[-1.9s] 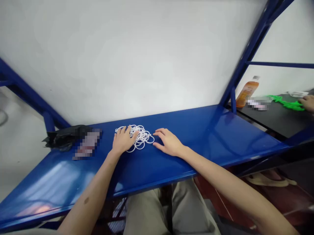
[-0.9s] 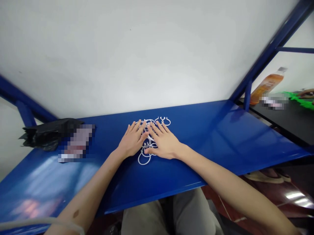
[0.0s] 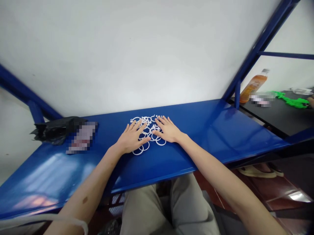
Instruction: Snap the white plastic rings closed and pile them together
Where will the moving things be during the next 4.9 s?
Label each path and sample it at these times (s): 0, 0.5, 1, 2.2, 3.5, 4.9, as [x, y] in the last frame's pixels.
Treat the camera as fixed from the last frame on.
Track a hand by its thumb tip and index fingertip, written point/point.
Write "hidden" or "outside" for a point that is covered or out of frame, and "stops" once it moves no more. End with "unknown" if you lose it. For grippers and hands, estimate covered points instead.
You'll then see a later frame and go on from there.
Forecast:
white plastic ring: hidden hidden hidden [156, 129] [155, 135] [188, 122]
white plastic ring: hidden hidden hidden [155, 124] [155, 124] [165, 125]
left hand: [149, 137]/[147, 122] [148, 129]/[148, 123] [165, 143]/[167, 133] [149, 135]/[152, 127] [152, 131]/[152, 133] [161, 125]/[162, 123]
right hand: [152, 131]/[155, 119] [150, 132]/[151, 122] [168, 116]/[167, 116] [159, 134]/[158, 132] [157, 133]/[157, 136] [167, 123]/[167, 122]

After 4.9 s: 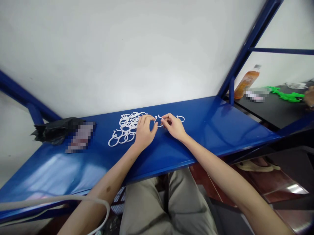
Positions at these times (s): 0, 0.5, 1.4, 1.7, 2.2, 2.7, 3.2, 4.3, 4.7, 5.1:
white plastic ring: [159, 122] [157, 126] [174, 118] [176, 118] stops
white plastic ring: hidden hidden hidden [147, 121] [155, 120] [158, 126] [169, 119] [173, 119] stops
white plastic ring: hidden hidden hidden hidden hidden hidden [146, 123] [160, 125] [158, 129] [158, 129]
left hand: [156, 123]/[156, 121] [154, 121]/[155, 120] [148, 123]/[147, 116] [148, 124]/[149, 123] [150, 120]/[150, 122] [158, 125]/[160, 122] [147, 123]/[147, 118] [156, 125]/[155, 122] stops
right hand: [161, 120]/[161, 120] [158, 124]/[159, 125] [176, 114]/[173, 115] [176, 114]/[175, 111] [160, 124]/[159, 117] [161, 124]/[159, 126] [170, 116]/[168, 115] [160, 123]/[157, 117] [159, 127]/[157, 127] [159, 128]/[155, 128]

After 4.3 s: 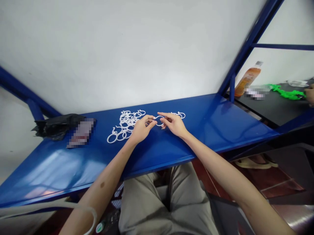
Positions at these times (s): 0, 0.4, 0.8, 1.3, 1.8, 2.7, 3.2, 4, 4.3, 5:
white plastic ring: [159, 121] [158, 125] [158, 125] [180, 114] hidden hidden hidden hidden hidden hidden
white plastic ring: hidden hidden hidden [146, 122] [158, 123] [159, 126] [179, 111] hidden hidden hidden
white plastic ring: hidden hidden hidden hidden hidden hidden hidden [161, 119] [159, 122] [159, 126]
left hand: [156, 122]/[155, 119] [153, 123]/[155, 120] [154, 123]/[156, 118] [148, 124]/[148, 125] [157, 120]/[158, 124] [156, 124]/[157, 127] [148, 119]/[146, 116] [162, 125]/[163, 125] [155, 121]/[154, 119] [155, 124]/[157, 125]
right hand: [160, 119]/[157, 114] [159, 123]/[157, 123] [159, 124]/[155, 125] [181, 111]/[181, 108] [160, 122]/[160, 120] [160, 124]/[157, 126] [180, 109]/[177, 109] [162, 119]/[161, 117] [162, 119]/[162, 119] [161, 125]/[161, 127]

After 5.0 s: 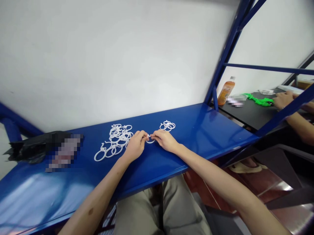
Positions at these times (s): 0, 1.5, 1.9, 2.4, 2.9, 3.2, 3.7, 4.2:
white plastic ring: [150, 138] [164, 122] hidden hidden hidden hidden hidden hidden
white plastic ring: hidden hidden [144, 135] [146, 136] [148, 137] [176, 119] [172, 123] hidden
white plastic ring: hidden hidden hidden hidden hidden hidden [136, 135] [143, 137]
left hand: [146, 136]/[148, 138] [138, 142]/[137, 142] [145, 138]/[148, 134] [146, 131]/[145, 132] [146, 134]/[147, 133] [132, 134]/[130, 132] [137, 136]/[138, 134] [141, 133]/[145, 134]
right hand: [152, 137]/[152, 139] [164, 119]/[164, 121] [159, 124]/[158, 125] [149, 134]/[147, 133] [150, 135]/[148, 135] [177, 118]/[175, 116] [176, 120]/[175, 119] [150, 135]/[147, 130]

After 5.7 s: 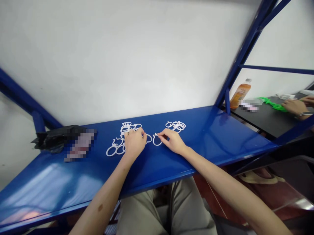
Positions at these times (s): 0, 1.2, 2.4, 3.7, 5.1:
white plastic ring: [158, 140] [178, 119] hidden hidden hidden
white plastic ring: hidden hidden [157, 133] [172, 119] hidden
white plastic ring: [148, 138] [148, 138] [148, 138] [148, 138] [156, 135]
left hand: [145, 133]/[144, 135] [141, 135]/[145, 131] [149, 136]/[153, 132] [145, 138]/[150, 136] [154, 132]/[153, 131]
right hand: [159, 136]/[158, 137] [179, 117]/[176, 118] [161, 133]/[159, 132] [171, 118]/[171, 118] [158, 134]/[159, 132]

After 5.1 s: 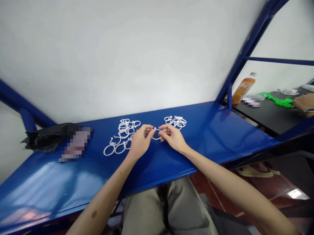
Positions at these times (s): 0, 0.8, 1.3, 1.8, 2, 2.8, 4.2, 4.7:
white plastic ring: [156, 134] [174, 115] [173, 117] hidden hidden hidden hidden hidden
white plastic ring: hidden hidden hidden [142, 133] [142, 133] [143, 133] [174, 117] [174, 118]
left hand: [154, 130]/[153, 128] [149, 131]/[149, 128] [145, 130]/[145, 130] [143, 135]/[141, 130] [144, 135]/[143, 133] [143, 133]/[143, 133] [146, 132]/[144, 131] [145, 134]/[146, 136]
right hand: [158, 132]/[159, 130] [172, 113]/[170, 114] [174, 115]/[172, 115] [173, 113]/[172, 115] [172, 114]/[172, 115] [151, 137]/[148, 132] [176, 114]/[173, 113] [178, 113]/[176, 114]

